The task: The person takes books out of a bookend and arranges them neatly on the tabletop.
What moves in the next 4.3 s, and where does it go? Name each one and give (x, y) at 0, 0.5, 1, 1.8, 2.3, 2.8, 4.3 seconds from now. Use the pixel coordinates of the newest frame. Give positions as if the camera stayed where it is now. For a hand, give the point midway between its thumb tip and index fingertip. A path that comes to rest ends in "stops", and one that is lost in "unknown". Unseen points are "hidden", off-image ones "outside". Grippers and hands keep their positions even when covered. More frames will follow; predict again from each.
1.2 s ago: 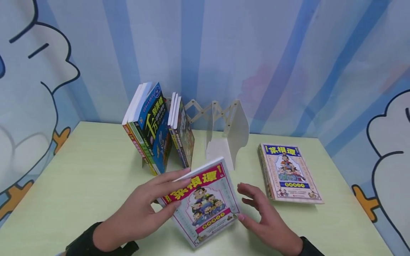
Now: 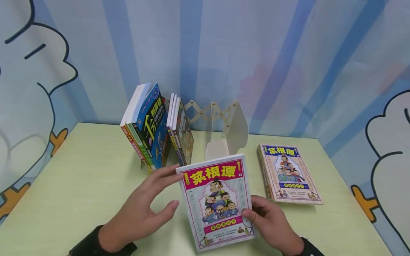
white book with magenta title banner: (217, 203) (238, 187) (256, 181) (284, 171) (292, 169) (291, 170) (289, 171)
left hand: (184, 183) (185, 183) (182, 183) (182, 186) (181, 188) (181, 191) (184, 192)
right hand: (238, 198) (253, 186) (272, 180) (298, 171) (306, 170) (305, 168) (269, 178)

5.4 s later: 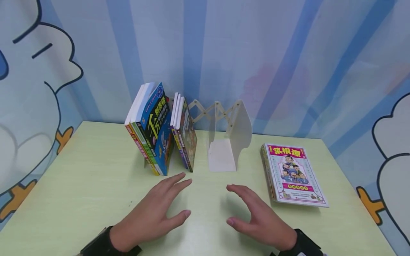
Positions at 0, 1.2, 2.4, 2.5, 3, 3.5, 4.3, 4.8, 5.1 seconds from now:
dark red Sherlock Holmes book: (187, 135) (190, 140) (196, 128) (194, 127) (189, 129) (191, 130) (195, 140) (190, 162) (201, 193)
left hand: (192, 190) (189, 122) (198, 137) (200, 136) (200, 137) (201, 144) (194, 152) (180, 163) (188, 182)
right hand: (225, 197) (229, 200) (230, 203) (230, 203) (230, 201) (229, 202) (232, 203) (234, 201) (235, 199)

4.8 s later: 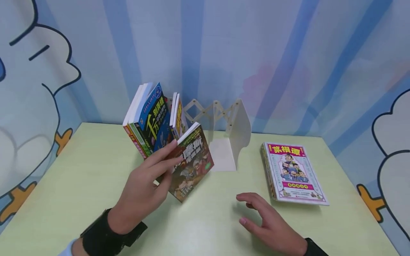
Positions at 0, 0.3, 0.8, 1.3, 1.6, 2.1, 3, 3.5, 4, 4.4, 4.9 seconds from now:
dark red Sherlock Holmes book: (189, 162) (199, 194) (212, 213) (221, 208) (235, 200) (280, 176) (294, 173) stops
left hand: (179, 163) (187, 182) (197, 190) (191, 178) (189, 176) (192, 182) (192, 186) stops
right hand: (234, 201) (234, 199) (233, 207) (243, 202) (256, 194) (298, 177) (308, 172) (304, 176) (308, 175) (287, 170) (247, 178)

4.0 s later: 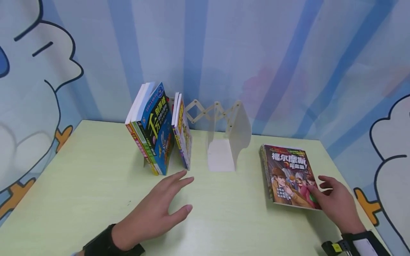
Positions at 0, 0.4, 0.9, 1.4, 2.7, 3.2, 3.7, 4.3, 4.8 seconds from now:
lavender book with orange title banner: (184, 133) (184, 133) (184, 133) (184, 133) (184, 133) (187, 133) (189, 130) (194, 129) (195, 133)
right hand: (306, 177) (286, 172) (246, 179) (224, 187) (224, 193) (223, 198) stops

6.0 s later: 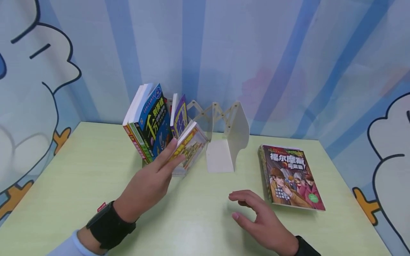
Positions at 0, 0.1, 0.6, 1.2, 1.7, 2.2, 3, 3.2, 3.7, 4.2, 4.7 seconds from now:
lavender book with orange title banner: (188, 149) (187, 153) (198, 198) (209, 217) (254, 191) (299, 179) (293, 177) stops
left hand: (179, 163) (177, 164) (180, 188) (185, 190) (186, 184) (187, 189) (187, 191) (187, 190) (188, 188) (191, 190) (191, 193)
right hand: (227, 199) (228, 199) (231, 193) (233, 209) (272, 187) (314, 180) (307, 177) (307, 177) (277, 178) (234, 197) (221, 203)

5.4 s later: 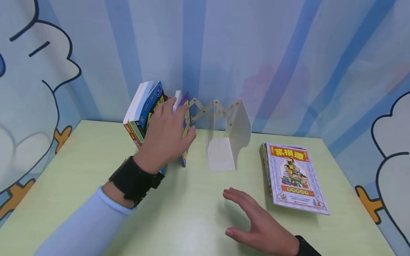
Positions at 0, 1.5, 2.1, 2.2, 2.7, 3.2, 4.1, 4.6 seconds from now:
purple and yellow book: (184, 128) (193, 121) (194, 143) (192, 147) (214, 195) (222, 214) (289, 181) (296, 176)
left hand: (191, 119) (196, 132) (193, 154) (189, 159) (201, 199) (209, 213) (198, 194) (196, 195)
right hand: (223, 205) (223, 202) (232, 202) (232, 200) (242, 185) (242, 205) (303, 184) (311, 177)

